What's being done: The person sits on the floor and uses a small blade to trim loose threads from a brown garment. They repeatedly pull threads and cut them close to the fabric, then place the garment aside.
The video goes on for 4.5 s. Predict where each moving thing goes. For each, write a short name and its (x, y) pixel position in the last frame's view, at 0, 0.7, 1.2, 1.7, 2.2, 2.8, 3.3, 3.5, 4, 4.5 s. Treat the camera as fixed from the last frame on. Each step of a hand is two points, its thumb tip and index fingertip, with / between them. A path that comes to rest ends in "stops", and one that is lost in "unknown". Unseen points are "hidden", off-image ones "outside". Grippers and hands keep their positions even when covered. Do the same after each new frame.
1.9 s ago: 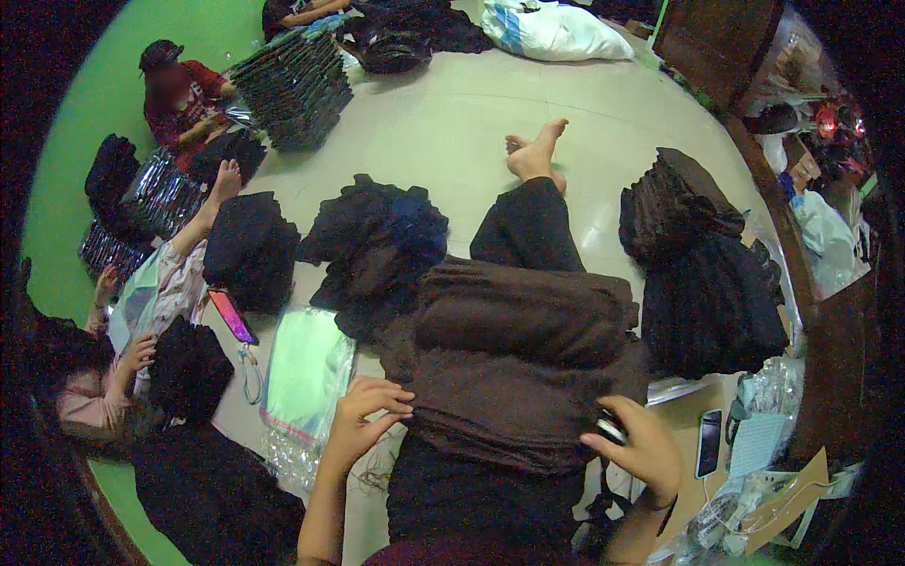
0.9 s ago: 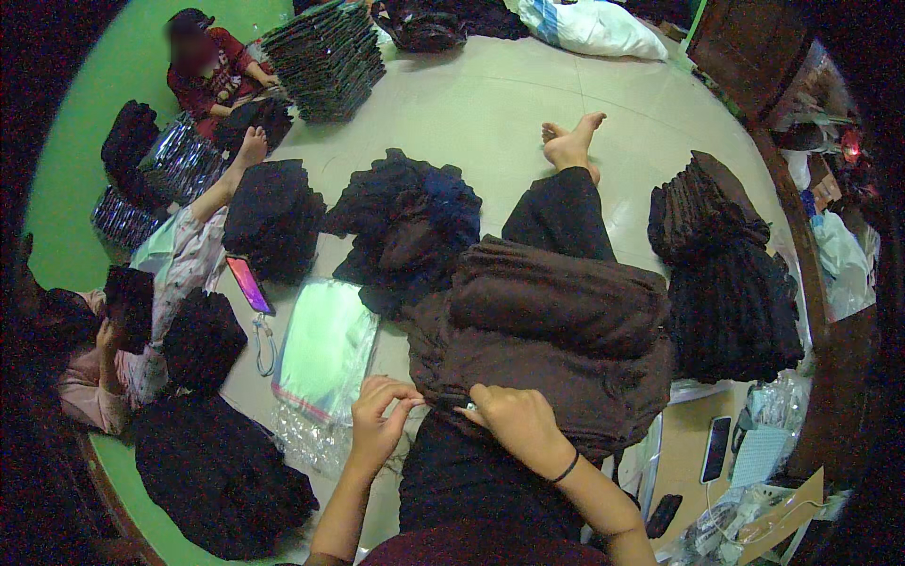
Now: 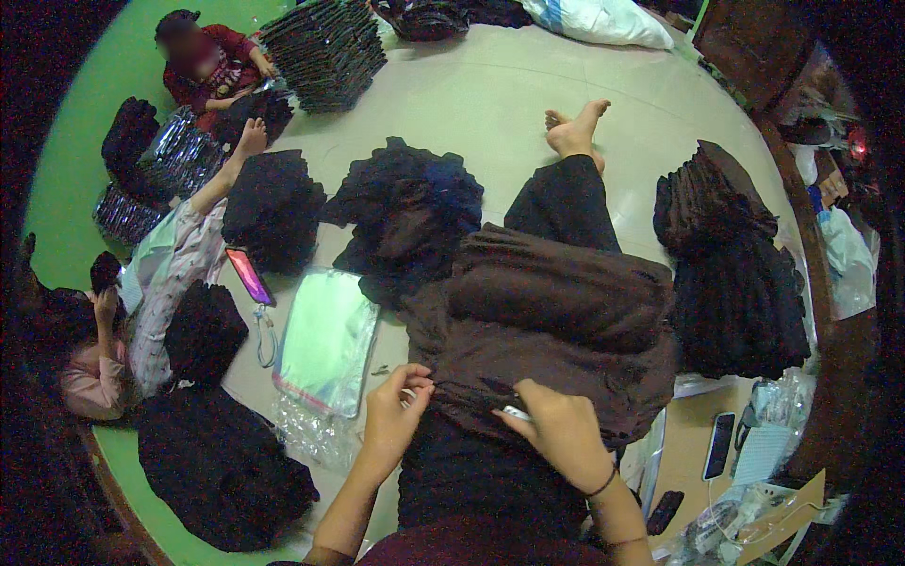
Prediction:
small thread snips: (509, 403) (458, 398) (562, 417) (635, 433) (638, 429) (676, 305) (684, 306) (712, 312) (606, 351) (495, 411)
left hand: (432, 388)/(426, 374) (419, 392)/(403, 392) (407, 368)/(411, 339) (439, 368)/(447, 354) (438, 359)/(446, 347) (479, 247)/(471, 238) (457, 280)/(447, 259) (433, 374)/(422, 351) (448, 401)/(434, 387) (430, 413)/(426, 404)
right hand: (504, 418)/(526, 400) (466, 408)/(481, 398) (550, 424)/(560, 398) (623, 439)/(621, 415) (623, 441)/(612, 416) (664, 291)/(672, 285) (661, 296)/(678, 277) (684, 301)/(689, 292) (580, 346)/(600, 323) (486, 424)/(506, 402)

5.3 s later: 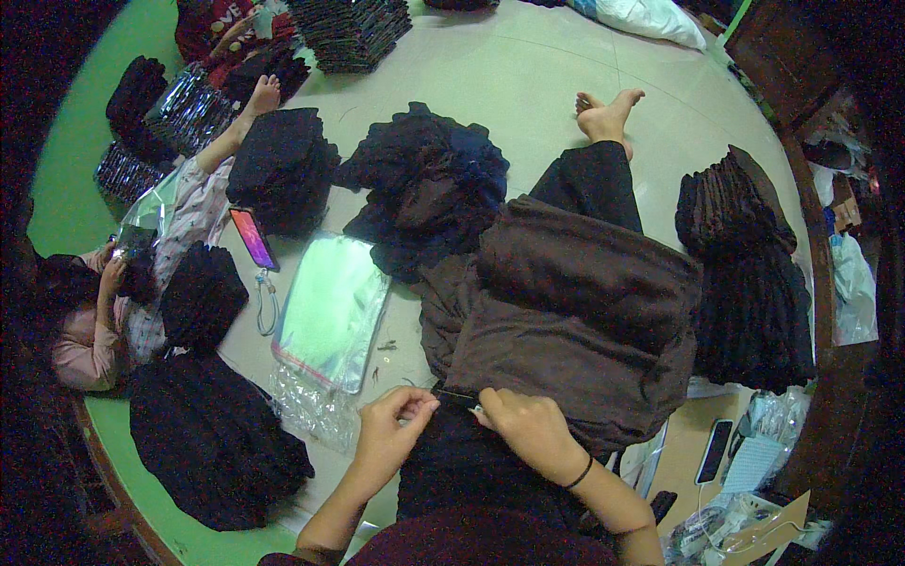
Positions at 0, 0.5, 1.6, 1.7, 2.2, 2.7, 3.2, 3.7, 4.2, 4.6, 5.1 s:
small thread snips: (470, 402) (519, 397) (486, 396) (493, 402) (564, 390) (533, 410) (494, 416) (611, 403) (659, 439) (655, 411) (694, 292)
left hand: (433, 405)/(428, 401) (413, 405)/(409, 393) (437, 396)/(431, 394) (425, 400)/(420, 398) (377, 418)/(370, 411) (460, 397)/(457, 399) (448, 412)/(446, 414) (392, 391)/(393, 373) (448, 366)/(457, 353) (459, 344)/(458, 327) (510, 237)/(496, 195)
right hand: (475, 415)/(496, 409) (509, 409)/(532, 396) (485, 411)/(508, 400) (488, 415)/(512, 403) (546, 400)/(574, 387) (519, 419)/(546, 401) (497, 429)/(520, 418) (584, 403)/(606, 380) (649, 437)/(640, 412) (641, 409)/(649, 389) (672, 286)/(693, 268)

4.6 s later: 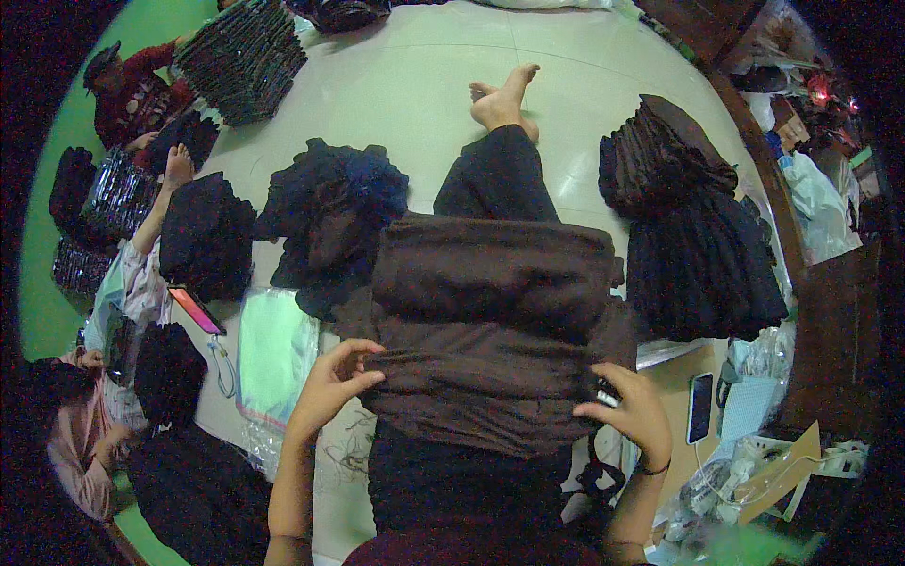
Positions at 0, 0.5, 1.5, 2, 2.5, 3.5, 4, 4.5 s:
stack of brown garments: (489, 331) (490, 327) (494, 286) (488, 301) (497, 303) (492, 301) (501, 401) (540, 66)
small thread snips: (605, 395) (617, 263) (645, 237) (602, 432) hidden hidden hidden hidden
left hand: (381, 374)/(378, 357) (404, 257)/(384, 218) (408, 195)/(360, 162) (342, 358)/(355, 354) (338, 301)/(383, 314) (372, 317)/(397, 319) (214, 384)/(249, 351) outside
right hand: (589, 397)/(594, 373) (588, 264)/(612, 237) (635, 238)/(638, 237) (594, 440)/(612, 425) (651, 369)/(607, 363) (611, 354)/(597, 348) (725, 410)/(693, 391) unknown

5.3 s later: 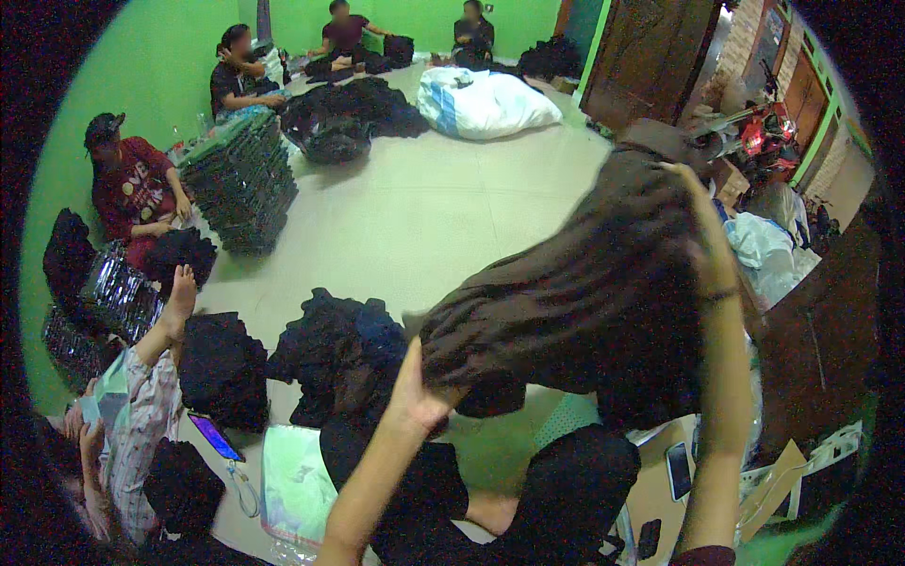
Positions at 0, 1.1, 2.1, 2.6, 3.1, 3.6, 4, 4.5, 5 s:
stack of brown garments: (587, 290) (475, 317) stops
clump of brown thread scraps: (381, 564) (381, 564) (381, 564) (400, 562) (400, 545) (395, 547) (399, 549) (383, 548) hidden
left hand: (422, 330)/(453, 322) (451, 403)/(454, 404) (331, 514)/(336, 509) (404, 533)/(388, 510) (405, 534)/(381, 518) (401, 548)/(405, 536) (403, 555)/(399, 546) (394, 556)/(393, 544) (379, 489)/(370, 469)
right hand: (663, 202)/(659, 166) (469, 419)/(470, 414) (578, 420)/(582, 401) (599, 400)/(601, 384) (581, 418)/(580, 405) (573, 421)/(572, 409) (576, 425)/(574, 414) (579, 429)/(576, 419) (580, 430)/(576, 422)

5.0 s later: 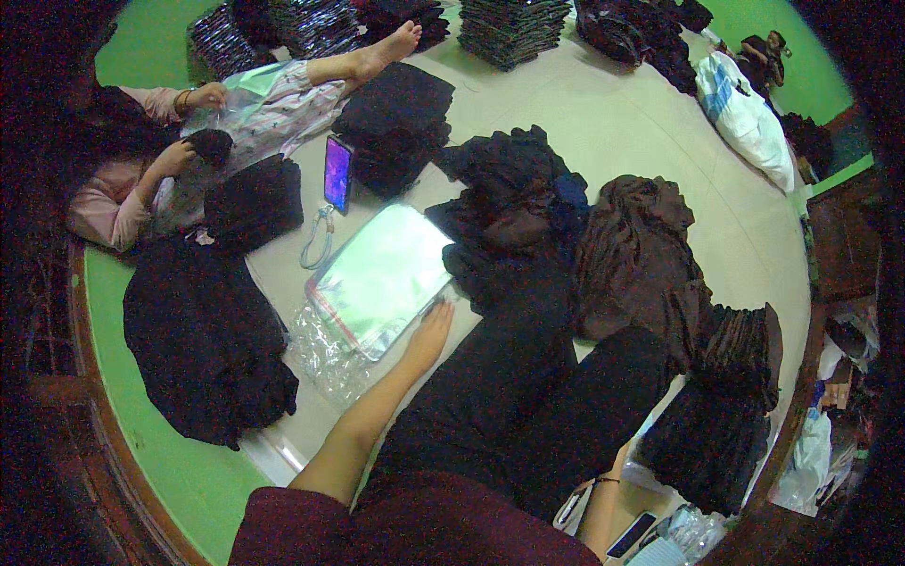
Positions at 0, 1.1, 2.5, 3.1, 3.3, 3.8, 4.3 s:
clump of brown thread scraps: hidden (376, 397) (573, 520) outside hidden hidden hidden
left hand: (440, 330)/(450, 308) (385, 398)/(385, 389) (556, 502)/(593, 516) (580, 423)/(592, 416) stops
right hand: (617, 429)/(619, 420) (629, 421)/(629, 413) (555, 507)/(564, 493) outside outside outside outside

